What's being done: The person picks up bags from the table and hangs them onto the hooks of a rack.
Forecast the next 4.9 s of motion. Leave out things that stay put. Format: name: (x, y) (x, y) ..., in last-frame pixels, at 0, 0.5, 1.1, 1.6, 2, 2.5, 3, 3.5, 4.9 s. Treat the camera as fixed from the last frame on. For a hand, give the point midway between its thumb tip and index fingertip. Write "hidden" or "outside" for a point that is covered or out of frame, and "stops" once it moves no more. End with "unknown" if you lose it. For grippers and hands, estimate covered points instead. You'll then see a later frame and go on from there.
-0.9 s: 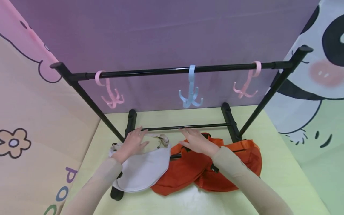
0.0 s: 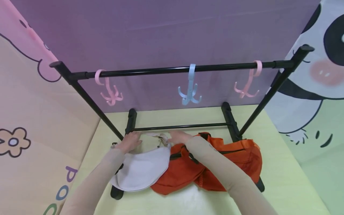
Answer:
left hand: (143, 137) (137, 140) (137, 142) (141, 138) (140, 133) (140, 131) (140, 127) (139, 127) (145, 143)

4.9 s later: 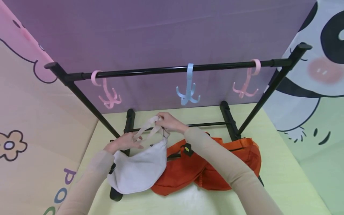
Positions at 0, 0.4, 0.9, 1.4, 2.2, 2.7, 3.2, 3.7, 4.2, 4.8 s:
white waist bag: (138, 170) (137, 171) (138, 172) (140, 171) (139, 172) (136, 156) (134, 143) (134, 141) (134, 143) (133, 145)
left hand: (143, 143) (137, 138) (135, 127) (135, 125) (125, 118) (112, 112) (103, 100) (100, 99) (100, 103) (103, 107)
right hand: (156, 122) (157, 120) (153, 125) (143, 128) (137, 119) (131, 109) (124, 91) (127, 88) (128, 94) (131, 100)

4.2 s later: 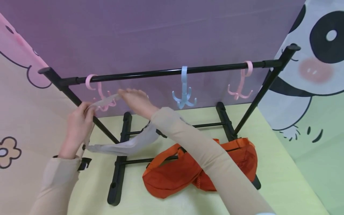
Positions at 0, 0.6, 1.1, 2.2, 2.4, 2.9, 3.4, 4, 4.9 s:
left hand: (95, 107) (99, 110) (103, 111) (105, 111) (113, 116) (138, 128) (156, 137) (165, 146) (166, 152)
right hand: (124, 97) (126, 103) (130, 106) (142, 109) (145, 116) (160, 130) (173, 133) (185, 132) (193, 137)

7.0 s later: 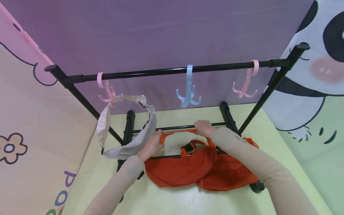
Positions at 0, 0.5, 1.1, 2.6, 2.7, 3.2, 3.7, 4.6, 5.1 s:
smaller orange waist bag: (181, 169) (180, 169) (179, 171) (178, 169) (179, 169) (181, 163) (184, 152) (187, 144) (188, 143)
left hand: (165, 139) (162, 137) (159, 133) (161, 134) (160, 133) (163, 126) (165, 117) (171, 101) (171, 99)
right hand: (197, 132) (195, 128) (194, 130) (197, 128) (198, 127) (201, 120) (207, 109) (214, 92) (212, 91)

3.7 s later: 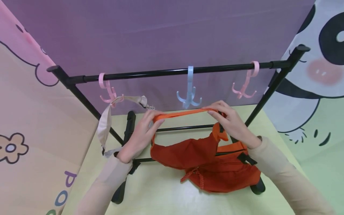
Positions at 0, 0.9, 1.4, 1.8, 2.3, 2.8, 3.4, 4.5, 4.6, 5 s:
smaller orange waist bag: (185, 153) (189, 144) (189, 143) (189, 143) (188, 143) (187, 143) (185, 140) (181, 133) stops
left hand: (165, 118) (172, 101) (172, 100) (172, 101) (173, 101) (173, 101) (172, 99) (169, 93) stops
right hand: (208, 110) (215, 93) (213, 92) (211, 92) (211, 93) (209, 94) (205, 92) (199, 87) stops

